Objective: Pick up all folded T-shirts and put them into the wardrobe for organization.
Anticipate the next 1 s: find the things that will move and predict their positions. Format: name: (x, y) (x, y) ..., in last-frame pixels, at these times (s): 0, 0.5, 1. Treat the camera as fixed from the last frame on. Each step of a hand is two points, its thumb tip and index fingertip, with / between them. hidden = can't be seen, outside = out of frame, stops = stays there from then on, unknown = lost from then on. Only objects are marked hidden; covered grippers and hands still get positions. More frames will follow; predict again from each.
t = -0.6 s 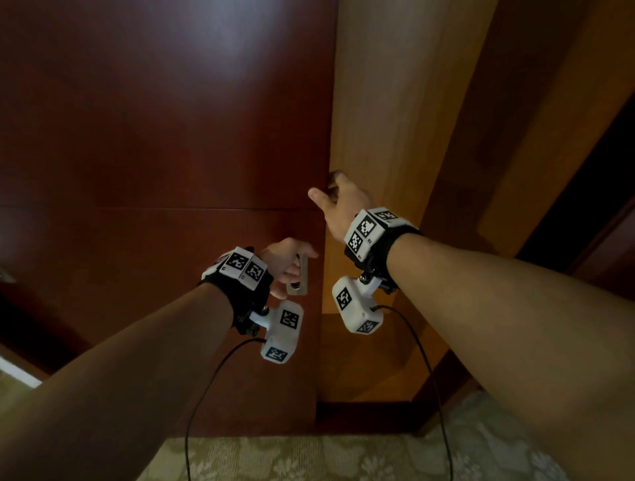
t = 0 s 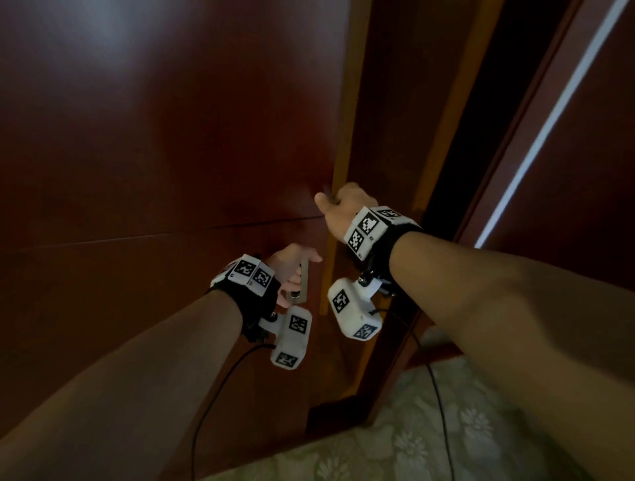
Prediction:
dark red wooden sliding wardrobe door: (174, 228) (277, 219) (330, 215)
left hand: (323, 262)/(303, 275) (388, 257)/(384, 259) (435, 242)/(418, 258)
right hand: (319, 191)/(339, 196) (349, 168)/(374, 197) (413, 165)/(428, 186)

